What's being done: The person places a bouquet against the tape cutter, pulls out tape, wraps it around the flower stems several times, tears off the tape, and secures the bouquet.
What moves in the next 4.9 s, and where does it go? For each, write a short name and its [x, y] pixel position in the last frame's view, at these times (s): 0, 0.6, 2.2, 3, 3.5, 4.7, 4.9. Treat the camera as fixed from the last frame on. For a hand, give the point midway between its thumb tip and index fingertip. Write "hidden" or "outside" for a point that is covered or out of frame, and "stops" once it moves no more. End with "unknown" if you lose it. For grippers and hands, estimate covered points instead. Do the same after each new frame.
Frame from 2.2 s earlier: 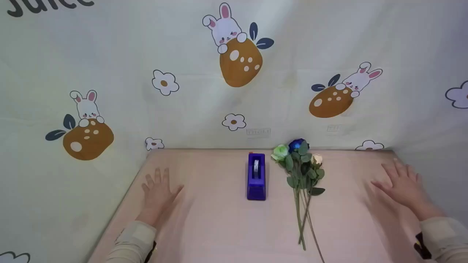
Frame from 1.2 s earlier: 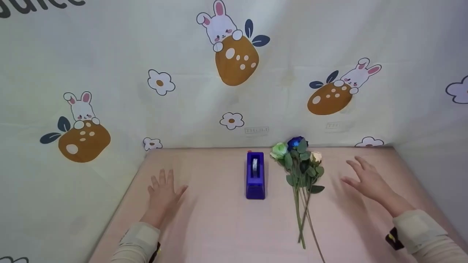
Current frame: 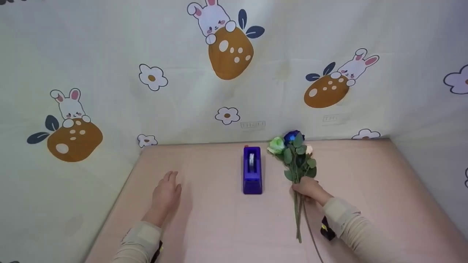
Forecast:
bouquet of artificial roses: [297, 166] [298, 166] [214, 196] [193, 202] stops
left hand: [175, 180] [176, 182] [165, 158] [226, 180] [228, 180] [245, 185] [245, 186]
right hand: [294, 191] [295, 192] [245, 203] [229, 211] [245, 187] [251, 174] [249, 171]

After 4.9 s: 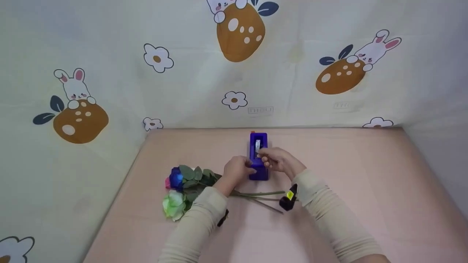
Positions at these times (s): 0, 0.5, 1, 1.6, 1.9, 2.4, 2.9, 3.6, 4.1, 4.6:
bouquet of artificial roses: [198, 186] [198, 186] [198, 186] [201, 186] [204, 186] [207, 185] [200, 181] [184, 175] [176, 182] [179, 183]
strip of clear tape: [258, 154] [256, 167] [255, 196] stops
left hand: [250, 172] [251, 172] [246, 174] [235, 197] [239, 197] [243, 195] [234, 188] [218, 184] [210, 192] [210, 192]
right hand: [255, 157] [255, 171] [254, 198] [255, 198] stops

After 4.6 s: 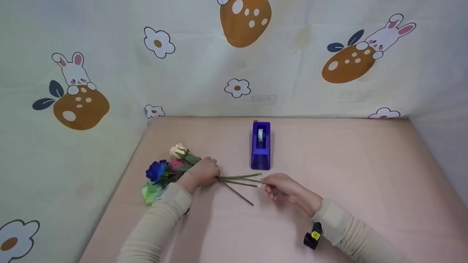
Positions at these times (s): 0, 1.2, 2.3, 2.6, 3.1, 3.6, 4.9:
bouquet of artificial roses: [181, 171] [216, 173] [217, 171] [217, 170] [220, 173] [220, 173] [223, 165]
strip of clear tape: [260, 185] [261, 188] [265, 179] [266, 181] [266, 179] [265, 174] [261, 170]
left hand: [212, 181] [252, 185] [251, 181] [251, 182] [257, 177] [259, 180] [261, 184]

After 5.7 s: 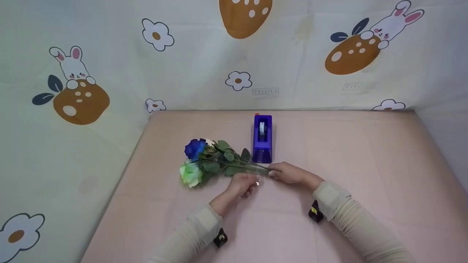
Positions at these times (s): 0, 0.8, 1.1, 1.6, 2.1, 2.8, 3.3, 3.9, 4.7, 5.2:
strip of clear tape: [258, 180] [259, 176] [260, 174] [261, 176] [263, 173] [261, 166] stops
left hand: [257, 182] [256, 179] [255, 174] [257, 184] [257, 176] [261, 169] [263, 170] [257, 191] [247, 167] [246, 167]

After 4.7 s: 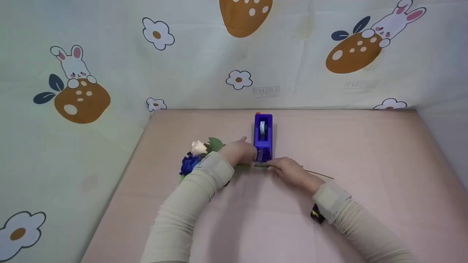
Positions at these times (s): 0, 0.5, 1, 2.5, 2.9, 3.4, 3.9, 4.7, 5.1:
bouquet of artificial roses: [214, 156] [214, 155] [218, 157] [222, 153] [221, 152] [222, 144] stops
strip of clear tape: [260, 164] [259, 163] [260, 163] [259, 159] stops
left hand: [247, 166] [246, 166] [248, 161] [246, 156] [244, 156] [248, 151] stops
right hand: [264, 169] [262, 169] [264, 168] [261, 165] [262, 162] [257, 159] [258, 160] [259, 162] [259, 158]

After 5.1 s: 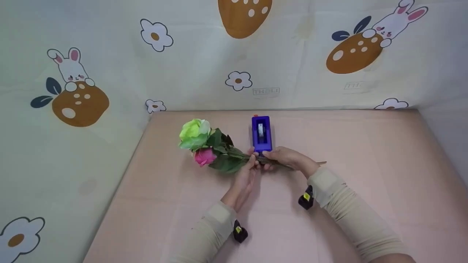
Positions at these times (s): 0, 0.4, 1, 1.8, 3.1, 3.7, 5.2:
bouquet of artificial roses: [220, 149] [220, 155] [221, 156] [220, 158] [220, 162] [220, 167] [219, 153]
left hand: [250, 154] [251, 156] [255, 158] [254, 158] [255, 166] [255, 163] [250, 160]
right hand: [259, 160] [262, 163] [261, 165] [262, 168] [269, 160] [264, 171] [257, 169]

